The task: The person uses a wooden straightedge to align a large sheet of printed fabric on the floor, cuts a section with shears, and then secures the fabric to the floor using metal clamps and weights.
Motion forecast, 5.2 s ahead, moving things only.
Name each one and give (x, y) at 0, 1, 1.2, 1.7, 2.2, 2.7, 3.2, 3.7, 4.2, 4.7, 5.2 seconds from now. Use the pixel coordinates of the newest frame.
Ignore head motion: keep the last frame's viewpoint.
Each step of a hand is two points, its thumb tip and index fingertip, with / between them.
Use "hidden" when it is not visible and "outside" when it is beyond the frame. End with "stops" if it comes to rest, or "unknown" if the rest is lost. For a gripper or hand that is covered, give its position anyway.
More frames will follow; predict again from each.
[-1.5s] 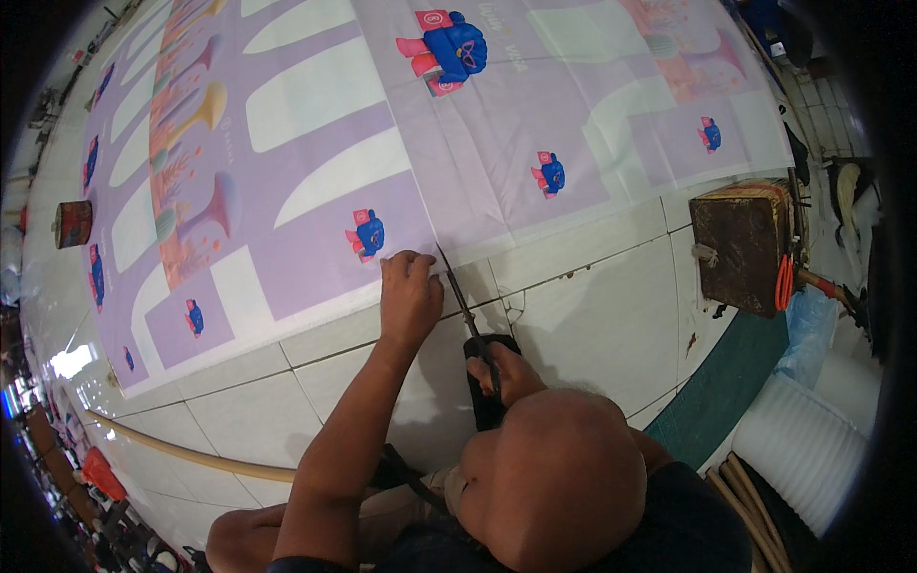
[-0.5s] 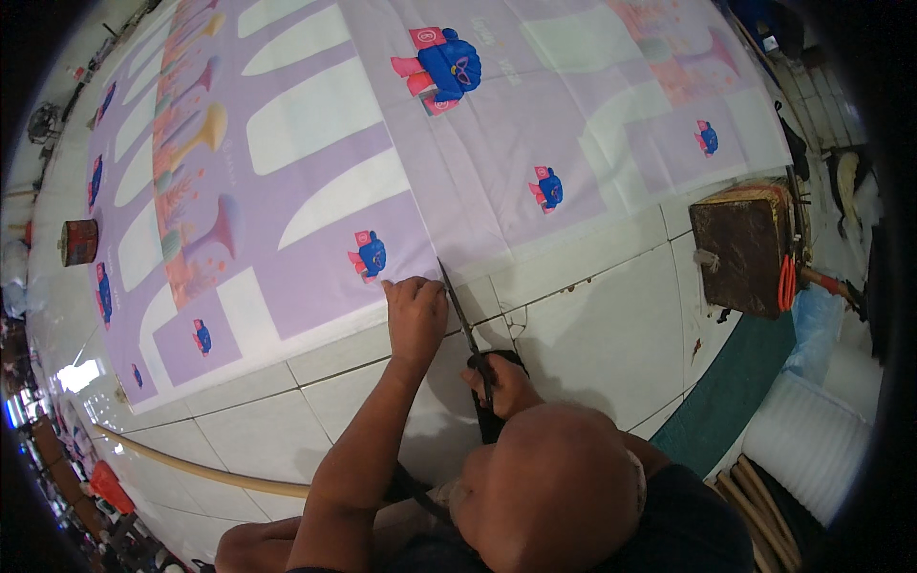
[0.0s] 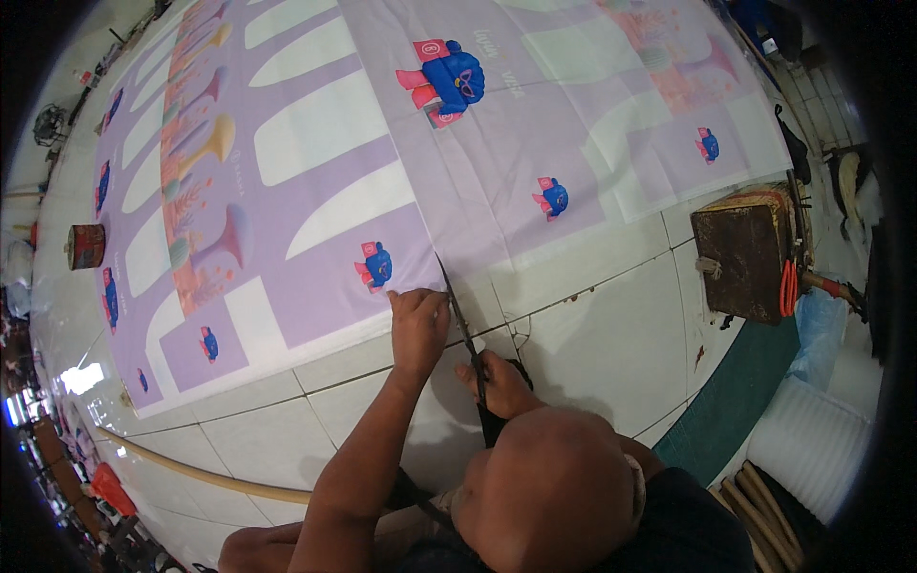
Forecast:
black fabric shears: (467, 335) (459, 307) (460, 307) (463, 302) (448, 270) (430, 228) (411, 179) (389, 129) (370, 85) (358, 54) (354, 43)
left hand: (443, 307)/(445, 298) (445, 319)/(446, 303) (448, 331)/(447, 298) (466, 328)/(453, 293) (461, 335)/(453, 301) (466, 331)/(453, 301) (469, 331)/(456, 294) (472, 336)/(459, 299) (473, 341)/(461, 304) (472, 341)/(462, 304) (470, 332)/(455, 290)
right hand: (457, 368)/(473, 378) (451, 347)/(476, 356) (452, 345)/(471, 357) (459, 342)/(475, 351) (441, 307)/(459, 318) (420, 263)/(444, 284) (398, 207)/(428, 232) (376, 150)/(403, 180) (355, 103)/(383, 124) (341, 68)/(366, 88) (339, 56)/(360, 75)

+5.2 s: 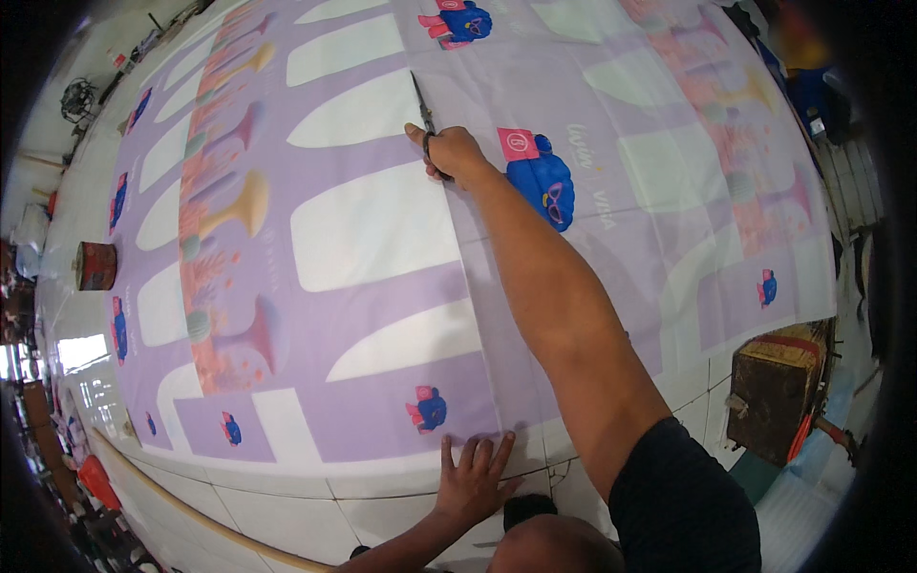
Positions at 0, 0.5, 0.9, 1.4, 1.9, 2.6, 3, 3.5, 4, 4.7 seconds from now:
black fabric shears: (426, 113) (424, 117) (426, 127) (431, 138) (431, 140) (415, 84) (412, 73) (412, 71) (397, 31) (392, 13)
left hand: (512, 470)/(505, 432) (442, 224)/(406, 184) (451, 242)/(411, 196) (460, 260)/(417, 217) (460, 265)/(417, 219) (462, 266)/(421, 225) (464, 269)/(422, 228) stops
right hand: (405, 128)/(428, 158) (404, 135)/(429, 163) (414, 152)/(437, 179) (418, 167)/(439, 187) (419, 168)/(439, 185) (401, 104)/(424, 130) (398, 92)/(420, 119) (398, 91)/(422, 111) (384, 41)/(406, 62) (378, 24)/(398, 42)

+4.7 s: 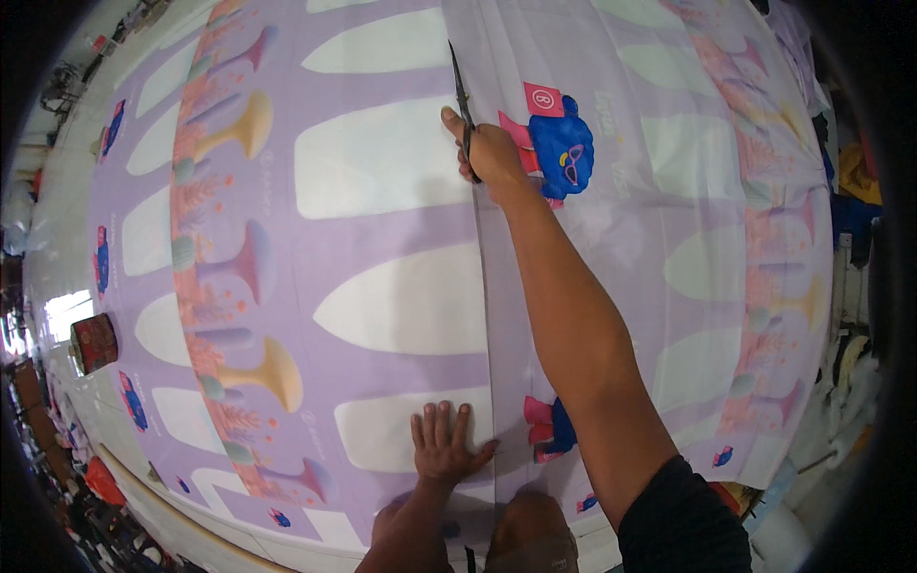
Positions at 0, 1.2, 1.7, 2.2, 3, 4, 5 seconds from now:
black fabric shears: (463, 97) (466, 84) (459, 78) (458, 75) (451, 47) (447, 17) outside
left hand: (494, 443)/(463, 409) (429, 141)/(396, 115) unknown
right hand: (439, 115)/(464, 151) (448, 103)/(464, 146) (446, 98)/(463, 140) (444, 97)/(464, 131) (436, 64)/(455, 98) (431, 29)/(453, 60) outside/(438, 20)

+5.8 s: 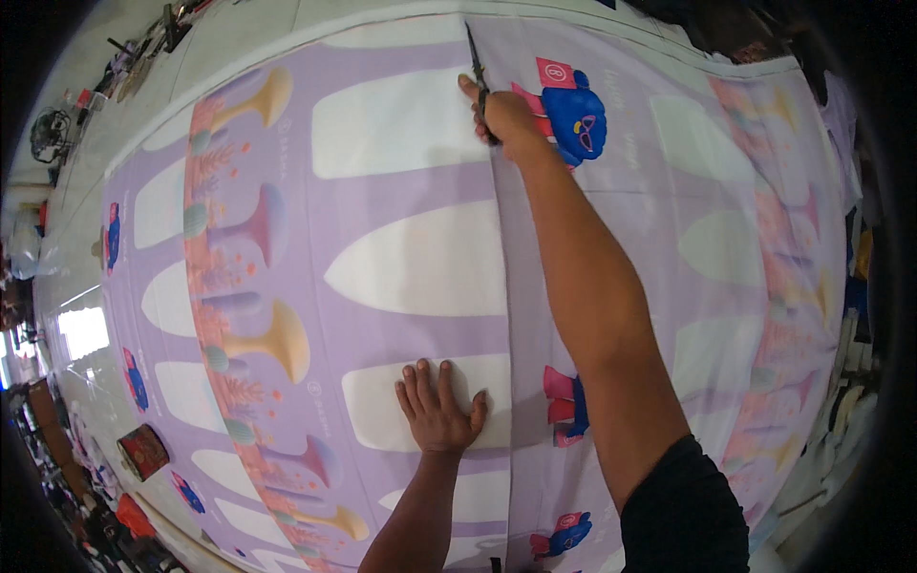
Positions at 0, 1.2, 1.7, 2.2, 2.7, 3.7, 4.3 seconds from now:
black fabric shears: (479, 72) (654, 446) (618, 483) (645, 552) outside hidden hidden
left hand: (480, 392)/(441, 364) (478, 388)/(447, 359) (470, 367)/(433, 339) (380, 562)/(362, 553) outside outside (360, 569)/(345, 559)
right hand: (455, 81)/(475, 112) (616, 457)/(631, 448) (592, 491)/(616, 490) (587, 484)/(618, 480) (580, 570)/(590, 564) outside (506, 567)/(507, 556)

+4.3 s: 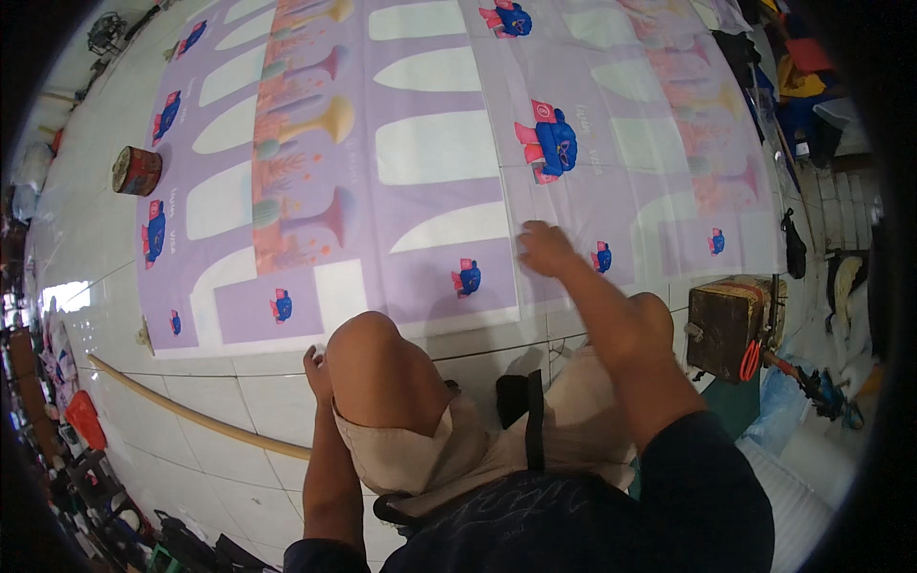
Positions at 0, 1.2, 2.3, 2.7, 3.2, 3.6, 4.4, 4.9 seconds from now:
long lilac printed fabric sheet: (630, 115) (630, 115) (630, 115) (630, 115) (622, 121) (619, 84) (659, 39) (626, 50)
left hand: (330, 353)/(313, 350) (342, 332)/(308, 321) (330, 427)/(310, 428) (298, 405)/(285, 405) (360, 419)/(326, 403) (429, 532)/(401, 519) unknown
right hand: (519, 258)/(515, 235) (453, 222)/(454, 191) (614, 198)/(621, 186) (555, 287)/(562, 268) (596, 261)/(600, 256) (765, 184)/(745, 196) unknown

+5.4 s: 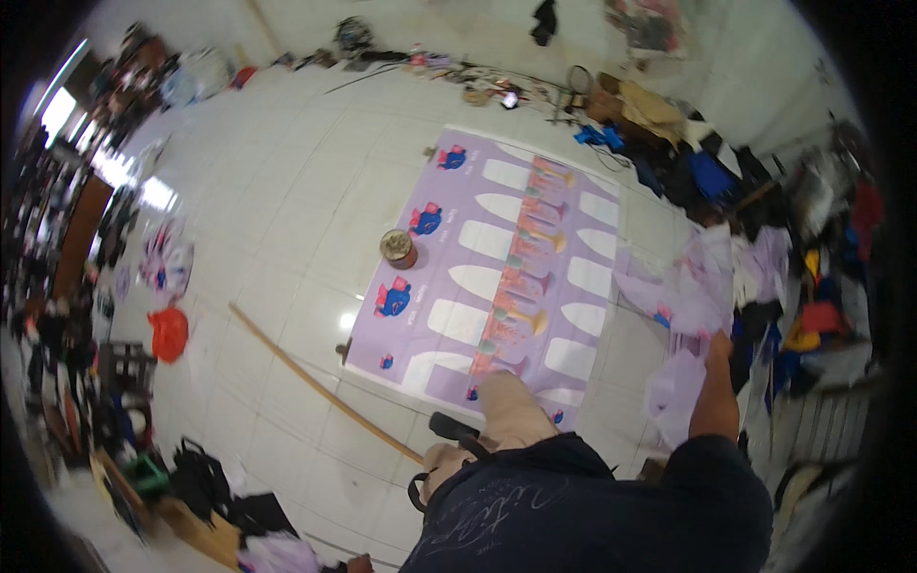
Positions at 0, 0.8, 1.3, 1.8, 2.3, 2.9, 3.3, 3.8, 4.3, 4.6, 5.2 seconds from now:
long lilac printed fabric sheet: (688, 308) (593, 237) (540, 150) (508, 130) (464, 260) (470, 246) (474, 228) (491, 251) (488, 266) (498, 272) (488, 261)
left hand: (370, 561)/(365, 559) (230, 330)/(233, 335) (245, 169)/(241, 172) (342, 108)/(346, 110) (420, 179)/(418, 183) (414, 179)/(419, 187) (447, 176)/(451, 174) (522, 120)/(527, 122) (469, 150)/(472, 152) (467, 159)/(472, 154) (453, 180)/(456, 177)
right hand: (707, 336)/(715, 338) (536, 254)/(546, 264) (502, 146)/(509, 158) (439, 212)/(446, 217) (382, 331)/(379, 339) (369, 359)/(364, 363) (362, 366)/(357, 372) (393, 383)/(391, 393) (370, 345)/(372, 349) (366, 339)/(368, 343) (376, 346)/(376, 350)

